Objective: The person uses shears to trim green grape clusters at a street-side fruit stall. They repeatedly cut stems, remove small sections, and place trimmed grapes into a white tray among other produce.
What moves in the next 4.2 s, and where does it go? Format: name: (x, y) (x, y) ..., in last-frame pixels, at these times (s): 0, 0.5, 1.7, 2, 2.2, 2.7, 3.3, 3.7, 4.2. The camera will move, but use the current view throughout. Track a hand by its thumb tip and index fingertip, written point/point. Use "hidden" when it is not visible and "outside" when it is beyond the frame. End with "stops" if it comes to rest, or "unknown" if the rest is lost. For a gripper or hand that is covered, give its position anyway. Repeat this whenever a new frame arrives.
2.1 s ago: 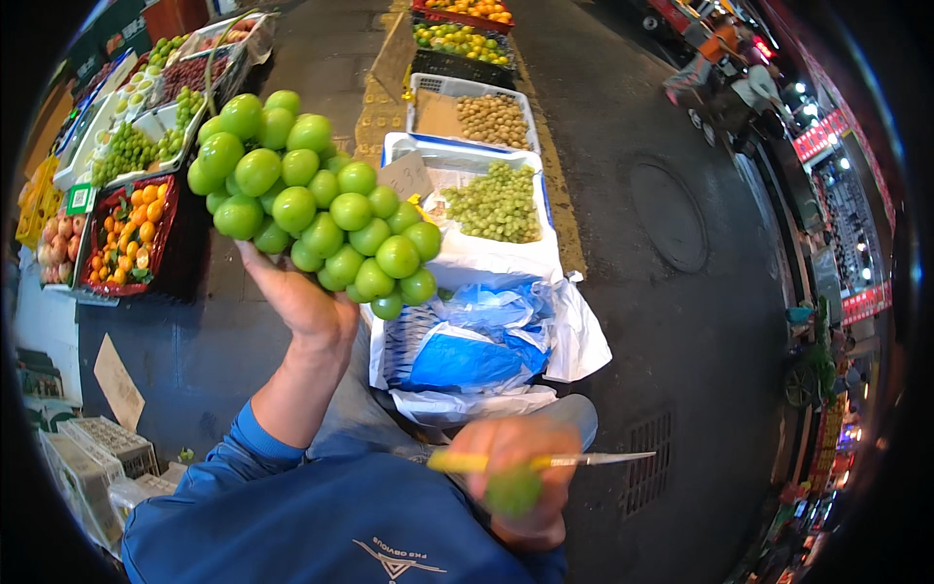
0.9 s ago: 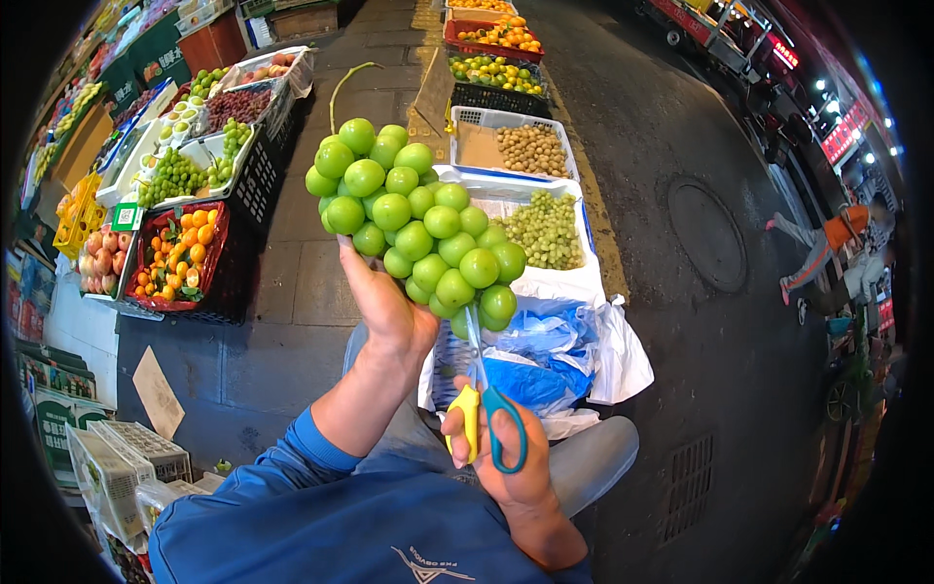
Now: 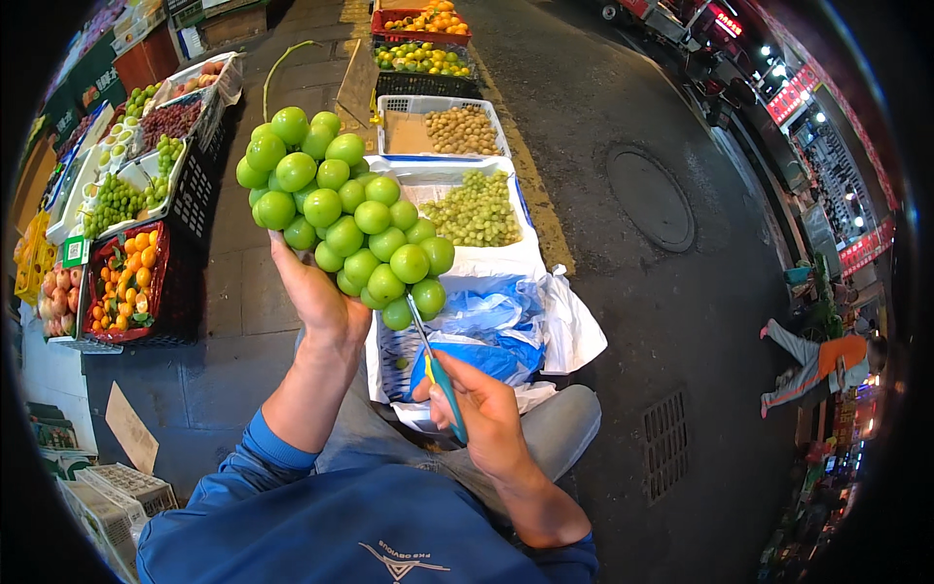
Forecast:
large green grape bunch: (340, 213) (345, 210) (446, 322) (436, 345) (439, 360) (422, 362) (470, 317) (457, 324) (409, 275)
yellow and teal scissors: (433, 368) (424, 355) (556, 220) (569, 294) (570, 275) (593, 403) (558, 134) (559, 194) (540, 343)
left hand: (272, 225)/(319, 188) (300, 205)/(334, 187) (404, 271)/(465, 286) (398, 298)/(451, 313) (419, 310)/(465, 328) (389, 273)/(464, 233) (409, 275)/(489, 290) (403, 279)/(476, 293) (351, 242)/(427, 238)
right hand: (434, 388)/(426, 348) (425, 360)/(405, 338) (537, 243)/(538, 193) (534, 304)/(535, 259) (516, 267)/(518, 253) (456, 357)/(510, 325) (501, 141)/(524, 164) (519, 181)/(522, 194) (499, 323)/(498, 316)

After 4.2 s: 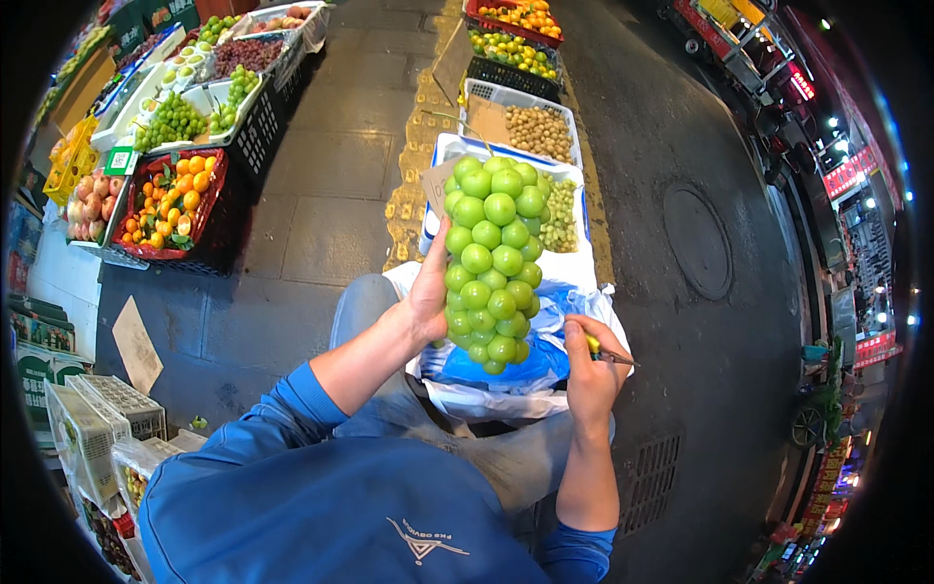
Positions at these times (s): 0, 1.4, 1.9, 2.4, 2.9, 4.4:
large green grape bunch: (493, 260) (468, 230) (478, 334) (336, 219) hidden (199, 101)
yellow and teal scissors: (600, 353) (575, 358) (590, 178) outside hidden (206, 75)
left hand: (444, 215)/(518, 230) (419, 198)/(487, 197) (434, 296)/(484, 313) (295, 166)/(383, 222) (134, 0)/(166, 4) (350, 169)/(372, 172)
right hand: (568, 326)/(567, 319) (560, 319)/(550, 312) (565, 178)/(551, 168) outside unknown

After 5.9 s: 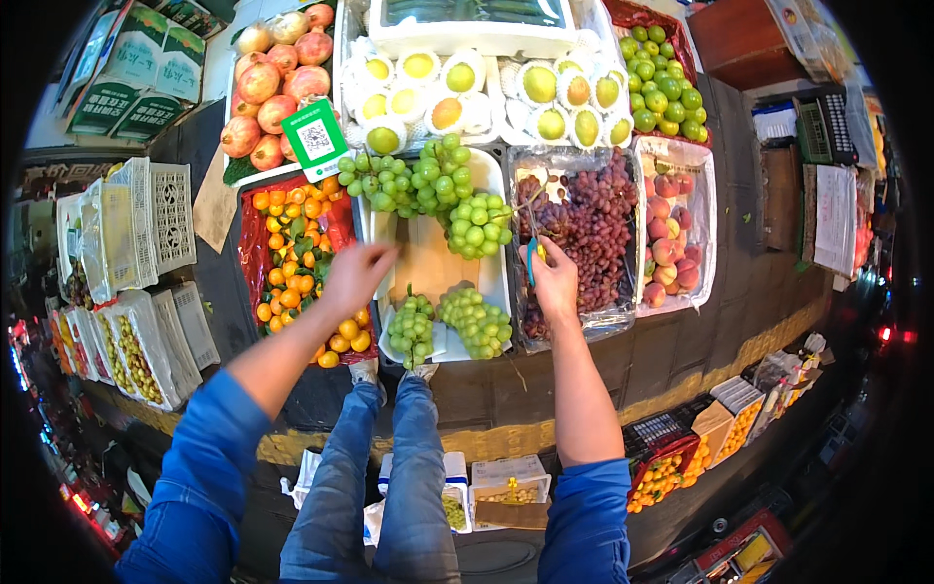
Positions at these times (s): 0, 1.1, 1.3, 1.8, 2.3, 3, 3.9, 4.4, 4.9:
yellow and teal scissors: (534, 251) (541, 248) (569, 308) (410, 468) (329, 485) hidden hidden hidden hidden
piece of grape stem: (531, 194) (542, 176) (479, 212) (363, 461) (312, 455) hidden hidden hidden hidden
blue and clear plastic wrapper: (329, 511) (329, 511) (329, 511) (329, 511) (329, 511) (329, 511) (337, 463) (329, 500) (329, 500)
white foam net sleeve: hidden hidden hidden hidden hidden (351, 489) (351, 489) (351, 521) (336, 513)
left hand: (393, 261)/(389, 258) (545, 174)/(532, 173) (477, 222)/(467, 229) (362, 464)/(355, 457) (304, 463)/(304, 456) (327, 486)/(344, 485) (329, 455)/(331, 450) (329, 507)/(332, 510) (351, 492)/(361, 498)
right hand: (524, 249)/(540, 242) (542, 256)/(548, 238) (554, 313)/(570, 300) (401, 465)/(419, 461) (323, 484)/(334, 484) (303, 506)/(292, 500) (315, 507)/(307, 502) stops

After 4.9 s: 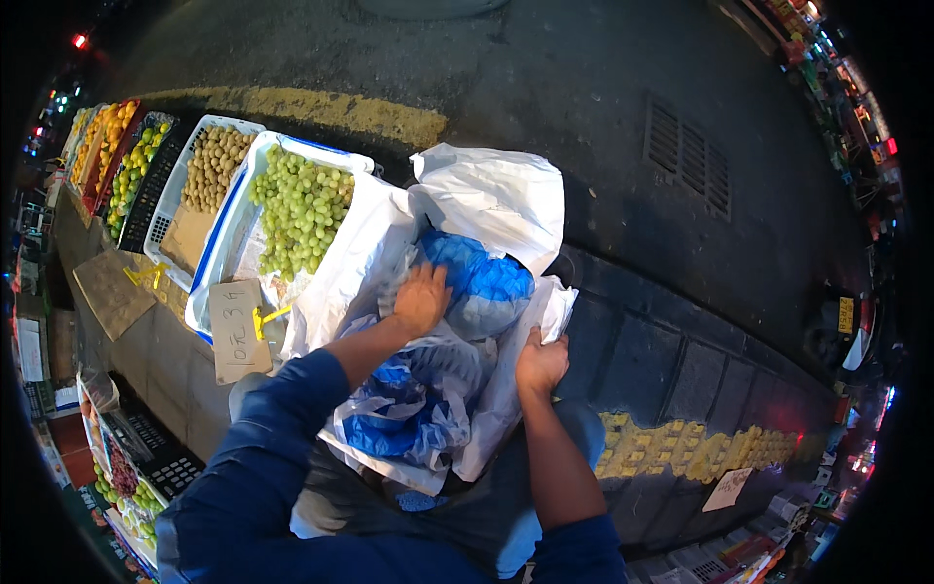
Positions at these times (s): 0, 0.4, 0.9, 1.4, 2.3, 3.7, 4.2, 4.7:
yellow and teal scissors: hidden hidden hidden hidden hidden (533, 442) (461, 490) (509, 449)
tapered green grape bunch: hidden hidden hidden (449, 271) (423, 278) (360, 488) (317, 529) (297, 512)
small sprig of green grapes: hidden hidden hidden hidden hidden hidden (373, 501) (417, 484)
blue and clear plastic wrapper: (450, 260) (445, 264) (424, 281) (419, 287) (411, 242) hidden hidden hidden
left hand: (447, 304)/(439, 275) (421, 288)/(413, 275) (390, 302)/(388, 294) (423, 242)/(436, 219) (467, 245)/(463, 248) (341, 450)/(324, 418) (284, 502)/(286, 474) (269, 488)/(271, 468)
right hand: (536, 327)/(554, 335) (537, 329)/(554, 336) (534, 327)/(551, 336) (532, 328)/(547, 335) (516, 320)/(532, 325) (449, 458)/(462, 420) (409, 503)/(411, 463) (480, 444)/(456, 418)

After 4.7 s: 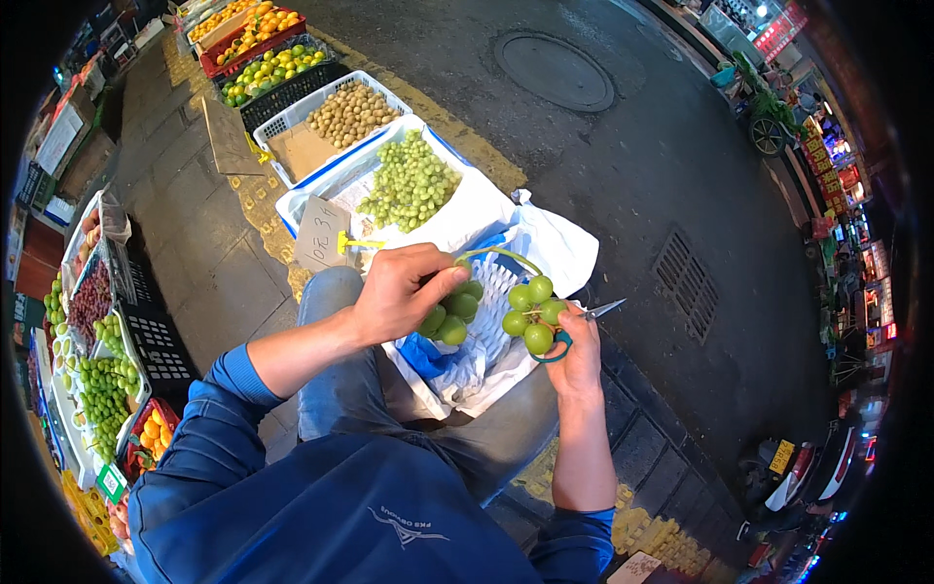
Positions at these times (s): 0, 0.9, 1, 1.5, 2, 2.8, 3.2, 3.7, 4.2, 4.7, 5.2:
yellow and teal scissors: (569, 324) (523, 331) (519, 330) (518, 358) (520, 344) (544, 329) (476, 298) (393, 332) (397, 341) (411, 289) hidden
tapered green grape bunch: (451, 311) (449, 337) (445, 338) (430, 334) (430, 339) (423, 335) (386, 342) (358, 317) (379, 291) (369, 321) (386, 303)
small sprig of green grapes: (533, 314) (475, 308) (472, 308) (454, 306) (455, 311) (442, 308) (389, 309) (358, 280) (369, 254) (243, 193) (151, 372)
left hand: (466, 276)/(456, 275) (455, 312)/(454, 301) (453, 311)/(452, 301) (441, 306)/(444, 299) (447, 317)/(447, 308) (432, 311)/(434, 303) (389, 308)/(391, 299) (357, 285)/(358, 277) (377, 265)/(376, 255) (280, 187)/(275, 182) (152, 375)/(154, 378)
right hand: (559, 313)/(544, 304) (489, 317)/(485, 306) (484, 318)/(481, 307) (517, 387)/(524, 342) (533, 375)/(525, 326) (555, 373)/(552, 314) (444, 298)/(452, 274) (376, 322)/(378, 316) (379, 305)/(380, 284) (395, 308)/(393, 304) (449, 301)/(453, 295)

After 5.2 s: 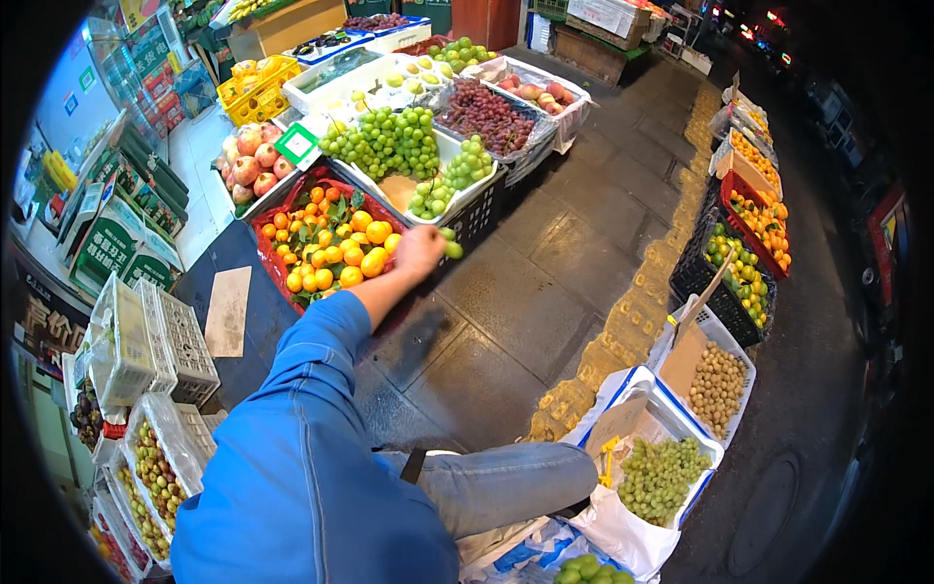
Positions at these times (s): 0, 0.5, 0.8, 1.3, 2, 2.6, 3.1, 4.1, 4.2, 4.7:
tapered green grape bunch: (590, 572) (602, 561) outside outside (539, 583) (522, 581) (509, 579) (615, 580) (625, 580) (631, 574)
small sprig of green grapes: (450, 244) (394, 216) (398, 217) hidden hidden hidden hidden hidden hidden hidden
left hand: (442, 236)/(438, 237) (385, 210)/(379, 212) (445, 255)/(444, 252) outside (588, 561)/outside unknown

